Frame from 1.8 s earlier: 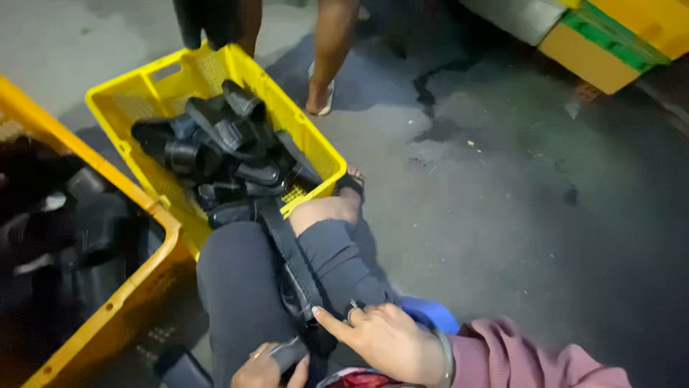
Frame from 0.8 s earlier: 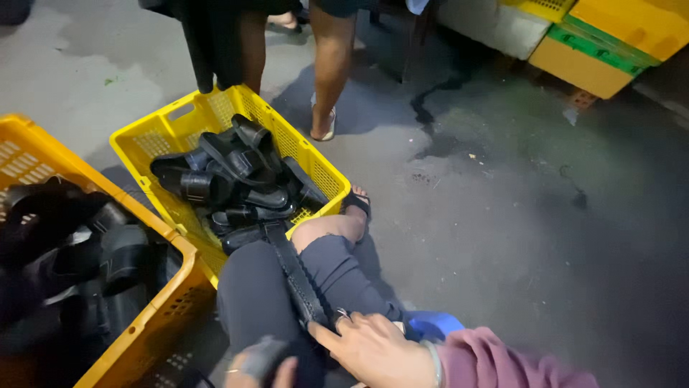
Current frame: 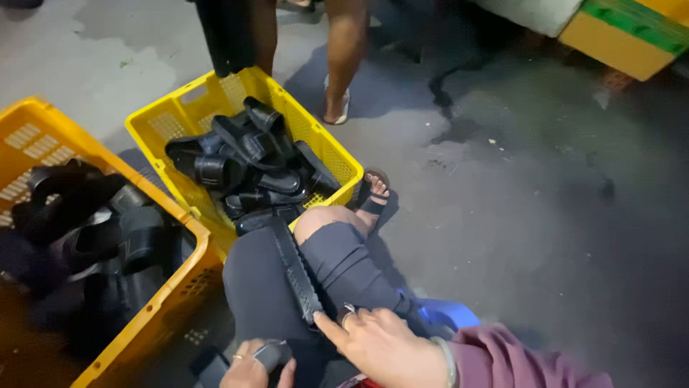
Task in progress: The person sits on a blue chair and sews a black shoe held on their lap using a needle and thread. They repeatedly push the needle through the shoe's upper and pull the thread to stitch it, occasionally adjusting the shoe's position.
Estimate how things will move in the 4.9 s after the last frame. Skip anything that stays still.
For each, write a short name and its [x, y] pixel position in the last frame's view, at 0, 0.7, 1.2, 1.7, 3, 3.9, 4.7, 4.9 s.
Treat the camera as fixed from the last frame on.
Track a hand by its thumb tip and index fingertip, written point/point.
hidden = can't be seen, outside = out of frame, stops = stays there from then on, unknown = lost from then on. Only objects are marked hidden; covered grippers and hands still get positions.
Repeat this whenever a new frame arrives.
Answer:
black leather sandal: [296, 277] [299, 273] [311, 271] stops
wooden-handled sewing awl: hidden [333, 321] hidden hidden [360, 311] [368, 311] [369, 316] [369, 317]
left hand: [290, 358]/[282, 355] [304, 335]/[304, 333] [313, 342]/[298, 307] [311, 329]/[311, 306] [293, 351]/[284, 364] [292, 350]/[279, 371] [308, 361]/[269, 385] [262, 342]/[281, 345]
right hand: [345, 341]/[318, 314] [338, 328]/[314, 311] [378, 313]/[332, 309] [435, 328]/[384, 307] [339, 317]/[342, 326] [349, 313]/[351, 322] [387, 292]/[376, 270] [359, 306]/[353, 300]

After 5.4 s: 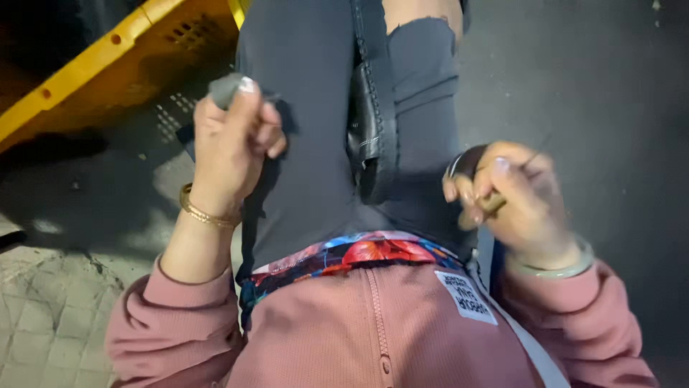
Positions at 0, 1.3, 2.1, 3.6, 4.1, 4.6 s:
black leather sandal: [375, 97] [374, 102] [374, 97] [378, 94] [378, 92] [380, 79]
wooden-handled sewing awl: [481, 209] hidden [414, 176] hidden hidden [466, 183]
black sewing thread: hidden [299, 165] hidden [426, 165] hidden hidden
left hand: [257, 90]/[280, 115] [388, 241]/[378, 178] [351, 172]/[345, 170] [384, 177]/[399, 146] [394, 197]/[360, 122] [408, 198]/[377, 173]
right hand: [499, 162]/[483, 192] [456, 186]/[404, 163] [415, 187]/[403, 154] [564, 206]/[475, 173] [484, 172]/[481, 115] [456, 183]/[460, 143]

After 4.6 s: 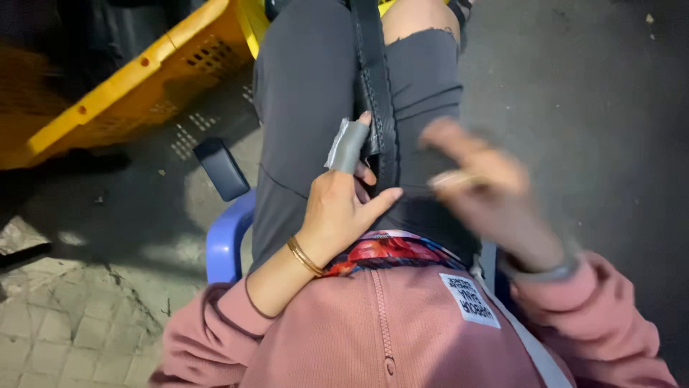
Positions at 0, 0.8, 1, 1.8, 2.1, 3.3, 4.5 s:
black leather sandal: [376, 92] [381, 89] [376, 87] [393, 85] [396, 87] [366, 98] [356, 131]
wooden-handled sewing awl: [458, 181] [497, 161] [493, 163] [496, 185] [497, 184] [406, 173] [422, 208]
black sewing thread: hidden [458, 136] [454, 135] [471, 151] [478, 150] hidden [284, 170]
left hand: [403, 195]/[374, 173] [440, 165]/[400, 160] [438, 163]/[399, 155] [419, 151]/[412, 143] [412, 152]/[396, 101] [388, 192]/[361, 123] [196, 190]/[203, 194]
right hand: [448, 181]/[449, 144] [483, 128]/[492, 140] [481, 128]/[489, 141] [476, 164]/[482, 178] [474, 165]/[480, 182] [399, 147]/[385, 131] [402, 222]/[397, 197]

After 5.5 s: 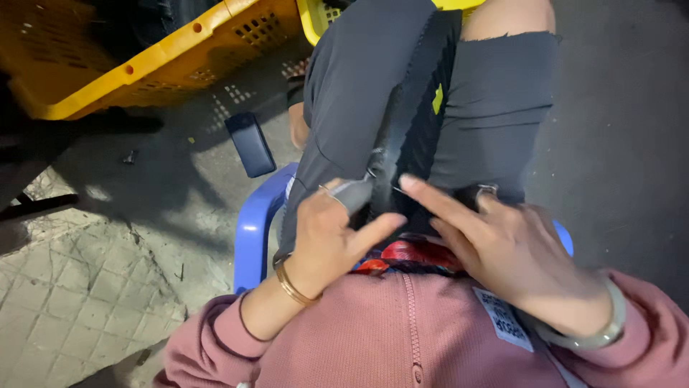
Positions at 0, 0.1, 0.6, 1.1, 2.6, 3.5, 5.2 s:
wooden-handled sewing awl: [415, 198] [433, 208] [423, 197] hidden [424, 205] hidden [506, 198]
left hand: [403, 219]/[363, 217] [411, 223]/[372, 218] [409, 219]/[367, 223] [409, 233]/[384, 213] [348, 211]/[351, 207] [364, 264]/[365, 263] [411, 218]/[376, 131]
right hand: [440, 226]/[412, 176] [448, 227]/[415, 167] [433, 197]/[410, 166] [426, 209]/[416, 170] [416, 214]/[409, 171] [414, 213]/[399, 177] [497, 198]/[487, 177]

